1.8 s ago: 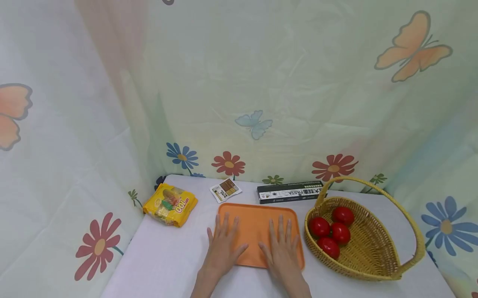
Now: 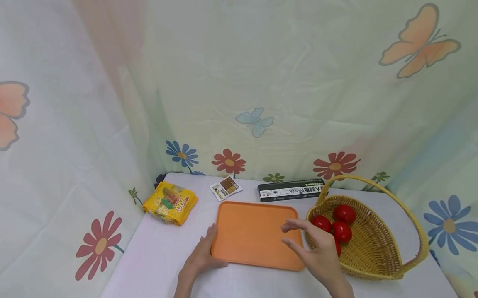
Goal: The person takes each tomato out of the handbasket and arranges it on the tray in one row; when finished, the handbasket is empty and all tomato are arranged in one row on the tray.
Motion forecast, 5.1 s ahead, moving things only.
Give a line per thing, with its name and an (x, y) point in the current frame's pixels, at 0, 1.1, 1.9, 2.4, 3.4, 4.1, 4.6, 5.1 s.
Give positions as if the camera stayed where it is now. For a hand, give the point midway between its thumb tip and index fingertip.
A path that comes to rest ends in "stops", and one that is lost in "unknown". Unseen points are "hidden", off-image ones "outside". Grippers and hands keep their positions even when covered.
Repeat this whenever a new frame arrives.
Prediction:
right hand: (294, 232) (338, 209) (347, 205) (355, 205) (353, 210) (355, 212) (359, 209) (358, 207)

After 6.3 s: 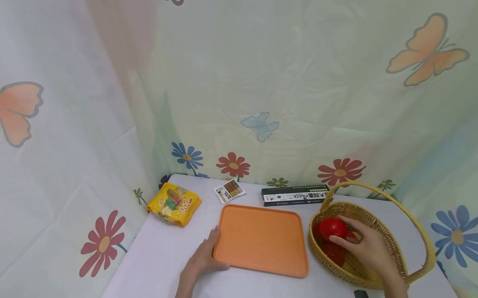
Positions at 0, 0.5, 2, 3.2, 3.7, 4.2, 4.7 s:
red tomato: (333, 229) (312, 228) (260, 232) (245, 231) (242, 235) (239, 233) (233, 231)
right hand: (344, 225) (322, 224) (268, 228) (250, 232) (248, 235) (246, 231) (241, 229)

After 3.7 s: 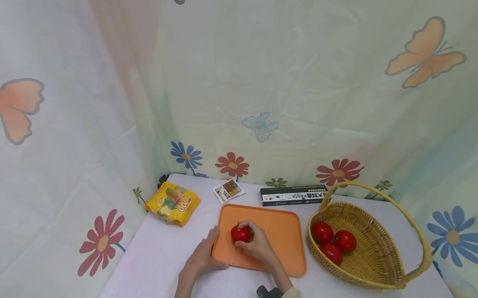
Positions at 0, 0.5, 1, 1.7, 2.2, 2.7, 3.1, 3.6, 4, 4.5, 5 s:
red tomato: (241, 234) (238, 233) (232, 230) (230, 228) stops
right hand: (247, 235) (245, 230) (239, 228) (237, 226) (238, 224) (252, 221) (287, 224) (328, 221) (335, 220) (338, 222) (338, 224)

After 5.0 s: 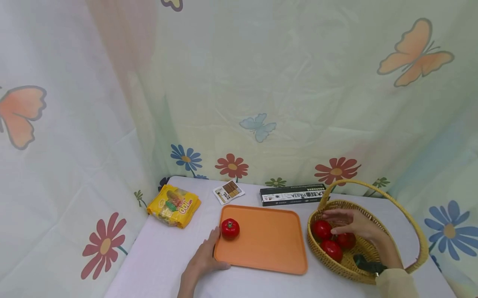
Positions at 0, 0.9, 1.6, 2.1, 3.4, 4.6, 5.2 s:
red tomato: (322, 229) (321, 229) (322, 229) (324, 228) (328, 224) (303, 232) (286, 236)
right hand: (337, 221) (332, 226) (332, 226) (334, 224) (339, 219) (308, 229) (290, 233)

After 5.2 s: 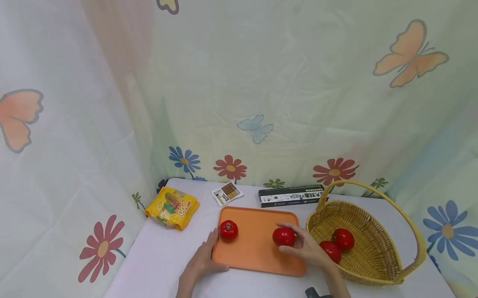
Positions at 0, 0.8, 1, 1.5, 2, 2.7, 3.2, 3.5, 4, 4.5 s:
red tomato: (284, 237) (263, 240) (259, 239) (255, 234) (252, 234) stops
right hand: (288, 234) (269, 235) (266, 234) (260, 231) (256, 232) (254, 230) (253, 229) (253, 230) (254, 231) (257, 226)

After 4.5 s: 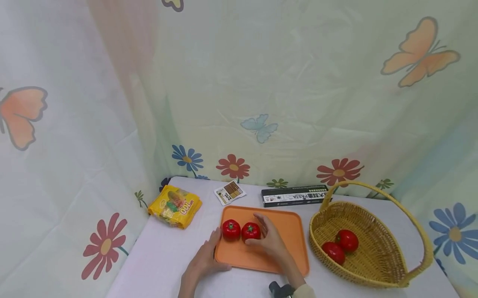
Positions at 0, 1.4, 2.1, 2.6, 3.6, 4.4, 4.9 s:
right hand: (259, 225) (336, 220) (346, 212) (347, 219) (346, 234) stops

